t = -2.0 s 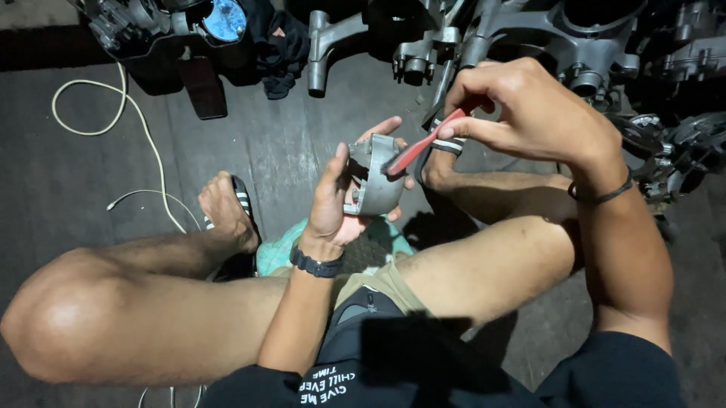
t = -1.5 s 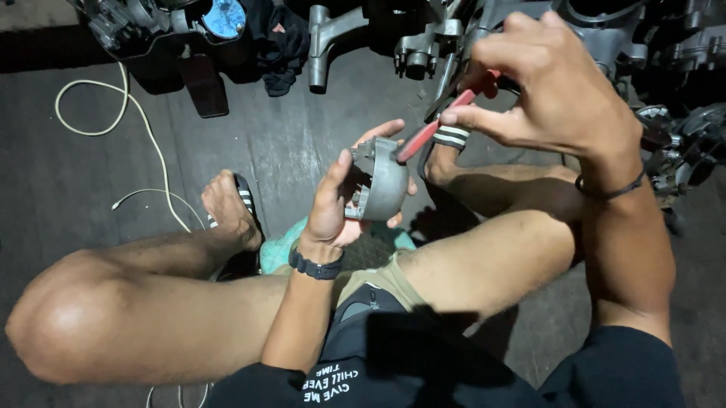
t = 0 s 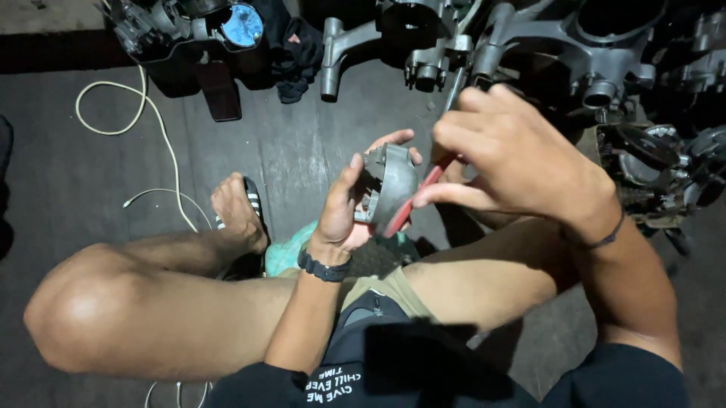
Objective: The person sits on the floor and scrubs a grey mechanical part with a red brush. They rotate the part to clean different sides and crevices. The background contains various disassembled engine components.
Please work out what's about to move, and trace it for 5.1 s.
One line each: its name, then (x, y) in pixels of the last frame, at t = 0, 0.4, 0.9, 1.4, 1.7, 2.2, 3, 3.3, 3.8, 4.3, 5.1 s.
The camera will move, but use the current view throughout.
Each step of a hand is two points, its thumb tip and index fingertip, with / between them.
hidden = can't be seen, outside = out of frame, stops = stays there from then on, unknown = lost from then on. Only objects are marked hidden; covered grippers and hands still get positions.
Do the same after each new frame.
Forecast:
grey rounded metal part: (388, 187) (387, 183) (386, 182) (389, 182) (390, 183) (389, 182) (386, 175) (381, 171) (382, 169) (386, 170) (390, 171)
red brush: (424, 187) (426, 183) (431, 166) (435, 168) (426, 187) (429, 168) (419, 185) (424, 168) (406, 187) (434, 140) (436, 144)
left hand: (360, 156)/(407, 132) (361, 154)/(403, 130) (359, 152)/(402, 130) (366, 153)/(404, 129) (367, 155)/(405, 128) (359, 153)/(398, 127) (353, 148)/(393, 123) (344, 141)/(383, 119) (352, 138)/(386, 123) (353, 142)/(390, 128) (358, 139)/(394, 125)
right hand: (417, 203)/(455, 162) (416, 204)/(452, 153) (421, 187)/(458, 138) (427, 194)/(456, 142) (415, 206)/(451, 156) (412, 185)/(456, 136) (409, 199)/(441, 153) (408, 185)/(450, 142) (388, 198)/(425, 152) (411, 169)/(448, 130) (421, 159)/(468, 123)

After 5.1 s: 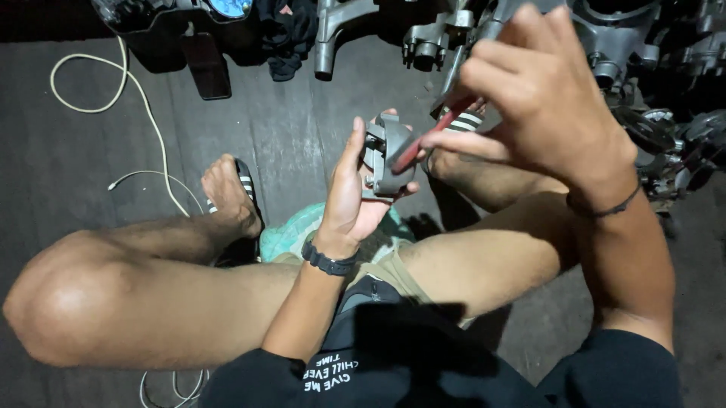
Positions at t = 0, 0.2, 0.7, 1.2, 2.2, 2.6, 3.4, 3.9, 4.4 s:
grey rounded metal part: (387, 156) (384, 155) (382, 156) (386, 160) (392, 166) (392, 167) (394, 172) stops
red brush: (437, 128) (405, 180) (433, 127) (432, 144) (451, 123) (451, 139) (446, 121) (426, 164) (421, 169)
left hand: (355, 123)/(392, 109) (357, 121)/(392, 113) (347, 123)/(386, 108) (355, 126)/(396, 111) (358, 131)/(403, 113) (361, 129)/(409, 115) (361, 136)/(414, 122) stops
right hand: (420, 144)/(470, 106) (386, 192)/(421, 151) (418, 140)/(466, 107) (412, 160)/(456, 117) (442, 138)/(477, 106) (450, 124)/(482, 109) (452, 69)/(483, 75) (424, 121)/(452, 120) (410, 131)/(440, 125)

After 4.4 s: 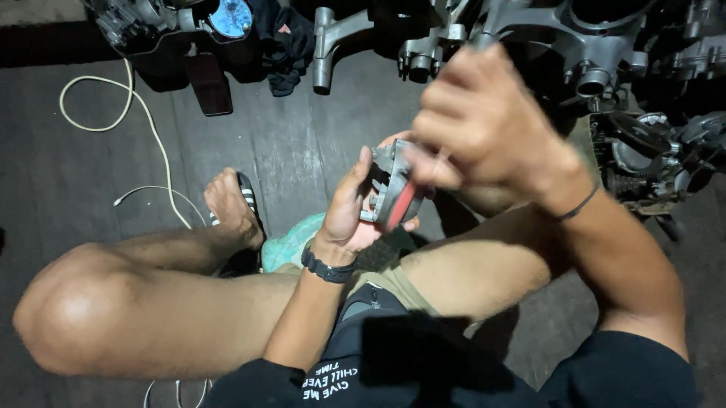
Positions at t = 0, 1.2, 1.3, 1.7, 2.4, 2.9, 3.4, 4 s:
red brush: (417, 178) (441, 136) (432, 159) (424, 181) (418, 193) (430, 162) (428, 169) (443, 142)
right hand: (406, 141)/(435, 135) (443, 89)/(476, 99) (437, 112)/(466, 116) (412, 146)/(458, 140) (416, 144)/(448, 150) (432, 104)/(466, 116) (424, 120)/(458, 126) (445, 88)/(477, 103)

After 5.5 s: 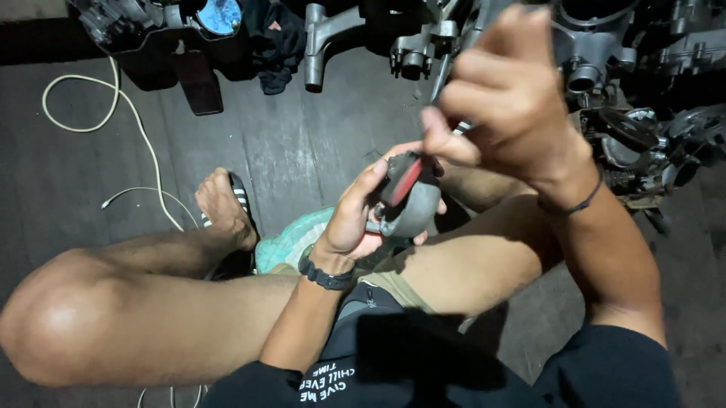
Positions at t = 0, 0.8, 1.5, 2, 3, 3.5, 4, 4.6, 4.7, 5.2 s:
grey rounded metal part: (410, 197) (410, 199) (411, 185) (406, 183) (408, 184) (406, 183) (407, 191) (421, 219) stops
red brush: (421, 160) (417, 170) (448, 116) (442, 146) (436, 144) (445, 154) (444, 131) (421, 126) (411, 149) (417, 126)
left hand: (381, 161)/(428, 142) (386, 165)/(424, 146) (394, 176)/(416, 135) (393, 173)/(409, 132) (394, 177)/(408, 131) (395, 177)/(408, 131) (366, 170)/(421, 137) (364, 155)/(464, 181) (367, 152)/(457, 172) (364, 153)/(459, 182)
right hand: (421, 106)/(464, 118) (415, 115)/(449, 125) (464, 58)/(497, 77) (443, 94)/(467, 105) (434, 96)/(461, 104) (443, 101)/(472, 108) (452, 74)/(480, 89) (406, 133)/(444, 101) (400, 160)/(445, 118) (400, 139)/(439, 99)

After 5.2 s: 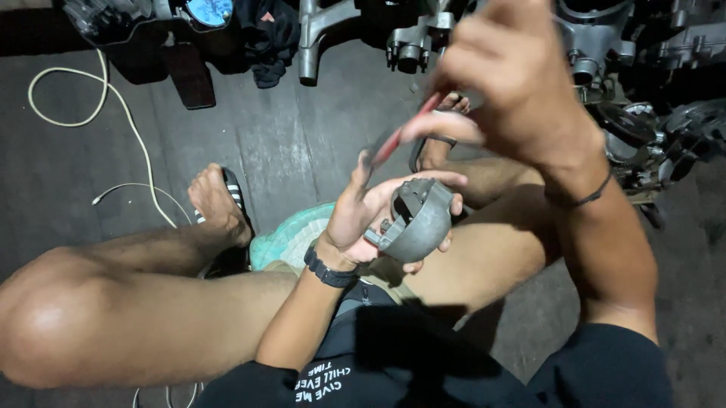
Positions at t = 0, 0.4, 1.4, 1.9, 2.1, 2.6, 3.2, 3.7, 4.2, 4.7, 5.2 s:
grey rounded metal part: (415, 220) (416, 219) (415, 211) (407, 199) (404, 193) (391, 188) (388, 190) (385, 184) (382, 189) (383, 189) (368, 187)
red brush: (415, 121) (415, 131) (440, 87) (462, 145) (451, 145) (421, 191) (422, 178) (420, 169) (414, 183) (422, 151) (399, 198)
left hand: (360, 149)/(458, 179) (362, 148)/(457, 176) (395, 166)/(453, 168) (388, 159)/(439, 148) (381, 155)/(429, 139) (373, 154)/(418, 139) (362, 156)/(409, 140) (356, 149)/(404, 134) (358, 147)/(411, 135) (351, 146)/(404, 134) (351, 149)/(397, 150)
right hand: (397, 134)/(438, 94) (404, 137)/(446, 101) (429, 90)/(473, 58) (452, 139)/(483, 115) (444, 101)/(484, 109) (407, 147)/(451, 147) (412, 137)/(449, 144) (413, 124)/(450, 131) (409, 133)/(439, 143) (421, 99)/(454, 104) (386, 150)/(406, 149)

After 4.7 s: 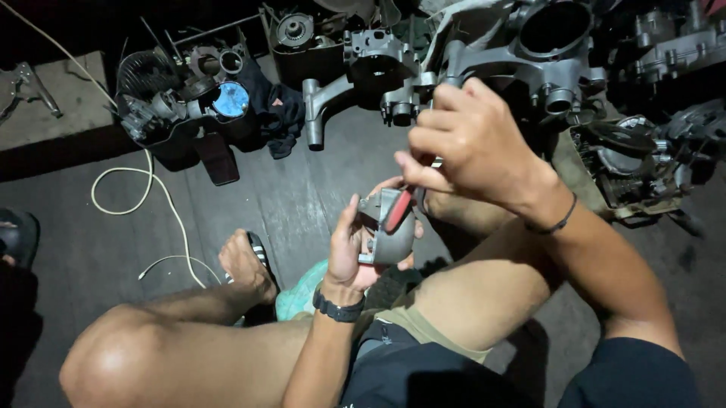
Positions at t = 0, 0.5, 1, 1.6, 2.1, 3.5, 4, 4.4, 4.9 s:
red brush: (410, 190) (395, 233) (408, 190) (400, 215) (407, 188) (414, 179) (399, 234) (415, 197) (416, 223)
left hand: (354, 194)/(401, 176) (355, 196)/(395, 191) (351, 194)/(396, 174) (355, 195)/(398, 175) (346, 195)/(393, 176) (343, 193)/(394, 172) (349, 200)/(395, 177) (351, 201)/(399, 178) (353, 206)/(406, 183)
right hand: (401, 149)/(429, 149) (377, 194)/(395, 191) (402, 149)/(433, 155) (388, 176)/(422, 183) (392, 155)/(431, 154) (398, 141)/(436, 144) (381, 189)/(417, 193) (412, 148)/(437, 153) (405, 174)/(443, 181)

